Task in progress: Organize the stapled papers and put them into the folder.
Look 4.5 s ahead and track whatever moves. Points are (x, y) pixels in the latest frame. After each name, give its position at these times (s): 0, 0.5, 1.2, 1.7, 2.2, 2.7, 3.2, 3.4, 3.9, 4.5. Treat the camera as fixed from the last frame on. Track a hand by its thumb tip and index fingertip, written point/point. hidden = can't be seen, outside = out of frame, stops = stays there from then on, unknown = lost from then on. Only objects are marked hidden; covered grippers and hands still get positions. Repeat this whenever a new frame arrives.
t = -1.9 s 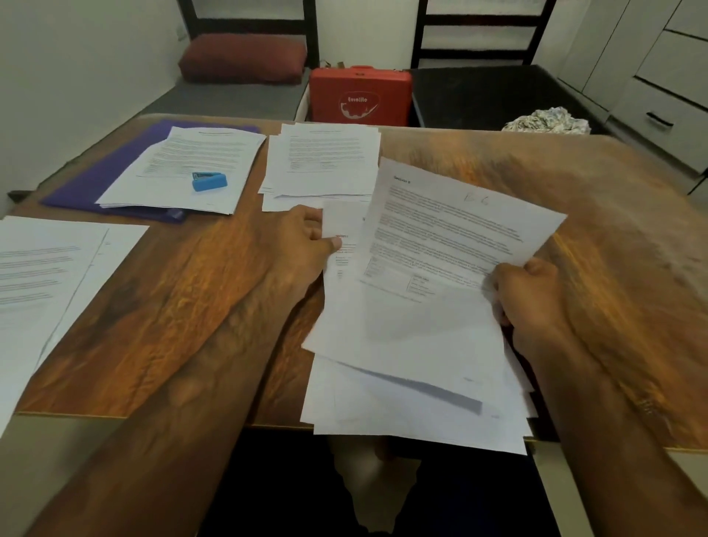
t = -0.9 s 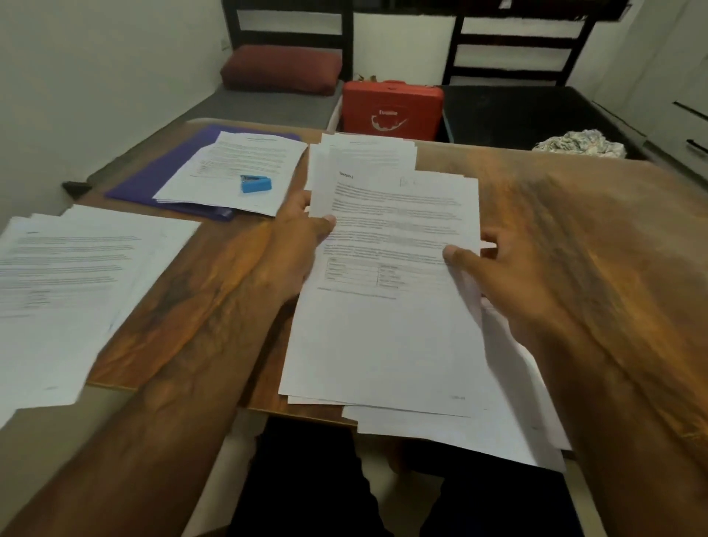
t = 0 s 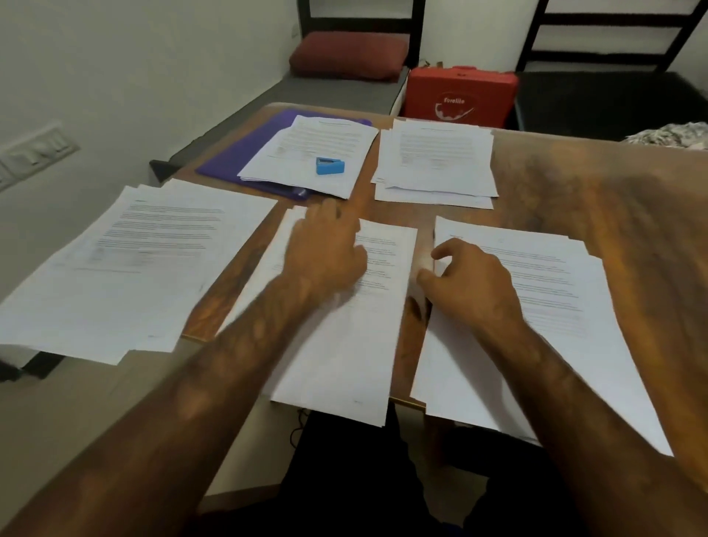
pair of printed sheets: (343, 321) (308, 299) stops
printed paper sheet: (542, 321) (542, 321) (536, 300) (540, 325) (661, 299) outside (689, 215) (684, 219) (706, 210) (706, 210)
left hand: (365, 242)/(357, 219) (464, 248)/(442, 227) (464, 248)/(465, 225) (489, 241)/(469, 207) (523, 222)/(529, 207) (575, 258)/(568, 234) (528, 267)/(514, 253) (521, 256)/(491, 230) (483, 244)/(451, 224) (489, 240)/(493, 226)
right hand: (416, 265)/(430, 253) (503, 284)/(514, 282) (502, 288)/(513, 281) (508, 285)/(517, 279) (665, 279)/(697, 280) outside (695, 243)/outside (689, 251)/outside (559, 263)/(548, 267) (551, 266)/(548, 265)

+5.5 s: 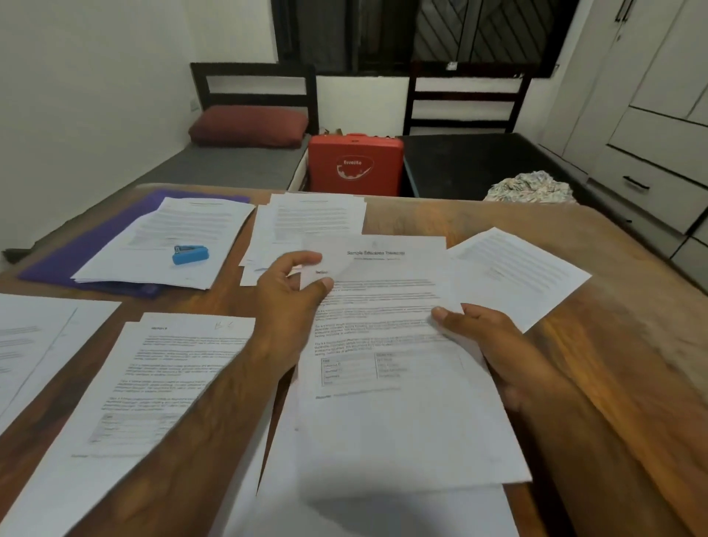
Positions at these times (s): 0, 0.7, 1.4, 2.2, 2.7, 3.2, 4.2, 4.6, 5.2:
printed paper sheet: (514, 275) (514, 275) (562, 331) hidden hidden hidden hidden hidden hidden
printed title page: (393, 360) (507, 271) (520, 282) (665, 432) (662, 453) stops
printed paper sheet: (387, 515) (387, 515) (387, 515) (387, 515) (387, 515) (380, 421) (376, 425) (413, 388) (455, 430)
left hand: (334, 284)/(323, 260) (448, 267)/(425, 263) (484, 271)/(471, 251) (574, 434)/(556, 424) (472, 403)/(463, 407) (352, 364)/(335, 343) (322, 342)/(312, 317) (353, 332)/(344, 309) (403, 364)/(397, 341)
right hand: (433, 319)/(425, 315) (547, 275)/(548, 275) (541, 287)/(580, 285) (562, 402)/(556, 371) (487, 372)/(481, 363) (412, 353)/(422, 325) (428, 383)/(429, 385) (452, 338)/(458, 306) outside/(581, 439)

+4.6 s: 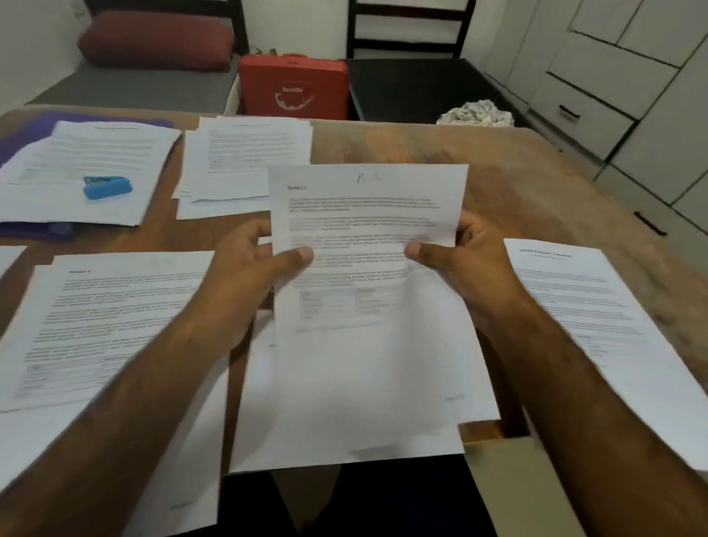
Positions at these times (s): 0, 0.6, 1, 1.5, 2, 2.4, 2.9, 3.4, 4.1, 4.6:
printed title page: (592, 332) (592, 332) (576, 323) (563, 281) (556, 319) stops
printed paper sheet: (374, 299) (403, 324) (409, 324) (493, 336) hidden hidden hidden hidden hidden hidden
printed paper sheet: hidden (349, 344) (349, 344) (349, 344) (349, 344) (349, 344) (326, 344) (356, 312) (353, 325) (380, 328)
left hand: (310, 251)/(298, 229) (362, 280)/(356, 258) (369, 288)/(364, 265) (439, 288)/(436, 272) (459, 284)/(455, 290) (322, 282)/(314, 269) (313, 308)/(313, 296) (238, 281)/(237, 291) (310, 340)/(314, 302) (335, 346)/(340, 309)
right hand: (409, 250)/(413, 218) (534, 452)/(520, 325) (574, 427)/(542, 355) (614, 350)/(578, 326) (551, 450)/(520, 340) (391, 466)/(363, 342) (364, 442)/(333, 409) (414, 370)/(393, 339) (481, 494)/(450, 328) (537, 447)/(506, 355)

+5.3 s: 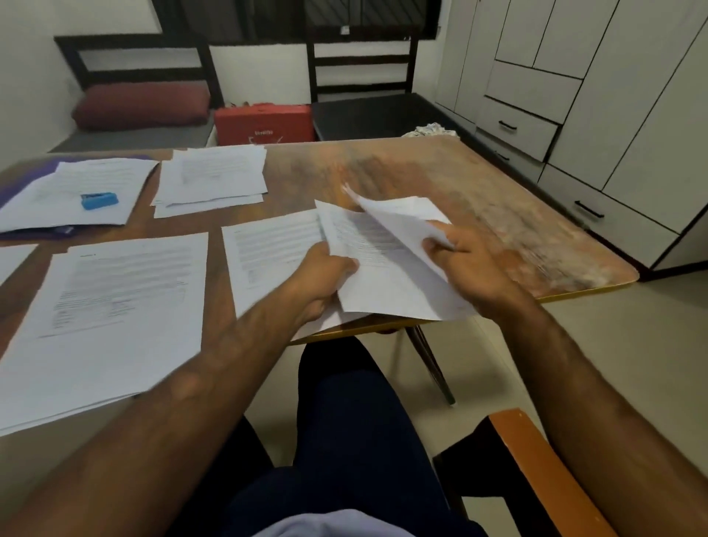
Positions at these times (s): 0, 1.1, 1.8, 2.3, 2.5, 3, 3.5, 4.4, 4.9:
printed title page: (409, 227) (446, 249) (446, 249) (446, 249) (446, 249) (446, 249) (457, 242) (431, 213) (441, 226)
printed paper sheet: (271, 260) (271, 260) (254, 249) (245, 234) (244, 232) (301, 234) (335, 244) (360, 239) (417, 272)
left hand: (356, 267)/(360, 248) (245, 233)/(234, 223) (244, 235)/(232, 221) (238, 220)/(211, 195) (232, 220)/(231, 214) (296, 237)/(300, 212) (313, 240)/(312, 217) (338, 245)/(345, 217) (402, 223)/(408, 213)
right hand: (427, 237)/(409, 231) (278, 261)/(283, 233) (268, 247)/(279, 229) (270, 247)/(279, 229) (270, 247)/(279, 229) (322, 239)/(327, 209) (426, 336)/(412, 261) (453, 236)/(440, 224) (443, 264)/(422, 246)

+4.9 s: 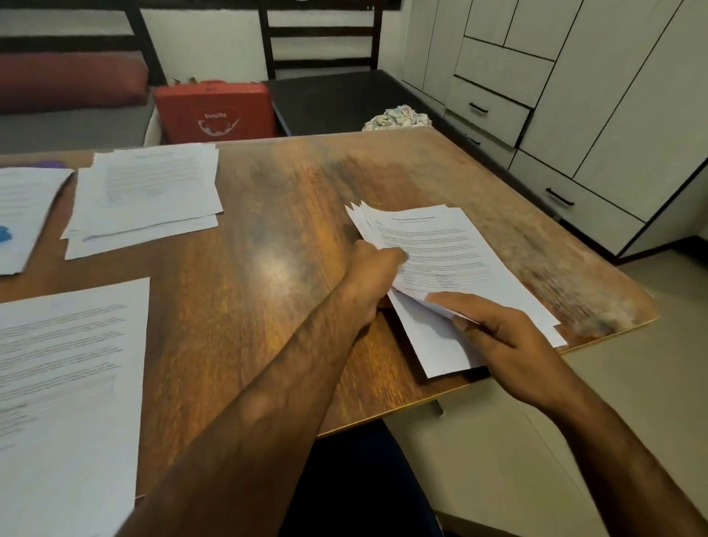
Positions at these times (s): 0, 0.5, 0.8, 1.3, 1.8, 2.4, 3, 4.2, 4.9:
pair of printed sheets: (61, 393) (61, 393) (61, 393) (61, 393) outside outside outside (332, 324) (316, 334)
printed title page: (448, 266) (465, 278) stops
left hand: (398, 258)/(403, 243) (417, 252)/(406, 252) (341, 257)/(333, 262) outside outside outside outside (272, 305)/(282, 288) (261, 305)/(268, 288)
right hand: (456, 319)/(430, 297) (447, 384)/(431, 319) (342, 338)/(325, 302) (104, 369)/(89, 333) (87, 366)/(110, 298) (88, 360)/(112, 291) (112, 359)/(120, 297) (446, 422)/(417, 308) (449, 373)/(443, 311)

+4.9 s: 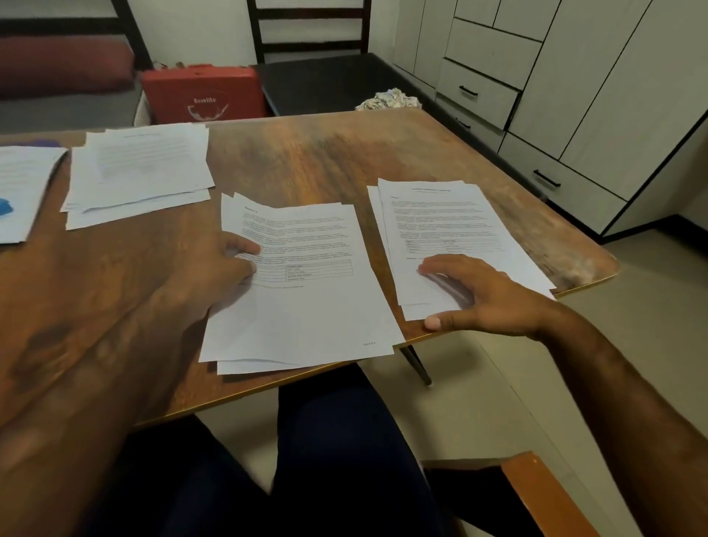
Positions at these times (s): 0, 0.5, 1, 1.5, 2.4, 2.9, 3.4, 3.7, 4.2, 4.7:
pair of printed sheets: (301, 282) (302, 281) (374, 267) (364, 299) hidden hidden hidden hidden hidden hidden
printed title page: (454, 238) (453, 232) (439, 214) (415, 238) (208, 111) (216, 125) (204, 151) (213, 168) (175, 132) (184, 192)
left hand: (252, 267)/(258, 252) (250, 267)/(258, 254) (318, 248)/(316, 225) (350, 239)/(347, 216) (166, 170)/(141, 142) (180, 230)/(114, 177) (143, 241)/(148, 242) (144, 253)/(110, 225) (101, 153)/(69, 131) (102, 179)/(80, 154)
right hand: (423, 321)/(420, 270) (425, 292)/(424, 260) (445, 242)/(441, 218) (374, 306)/(373, 261) (280, 94)/(275, 88) (288, 122)/(275, 111) (269, 159)/(262, 150) (276, 177)/(269, 162) (248, 130)/(234, 123) (240, 138)/(229, 120)

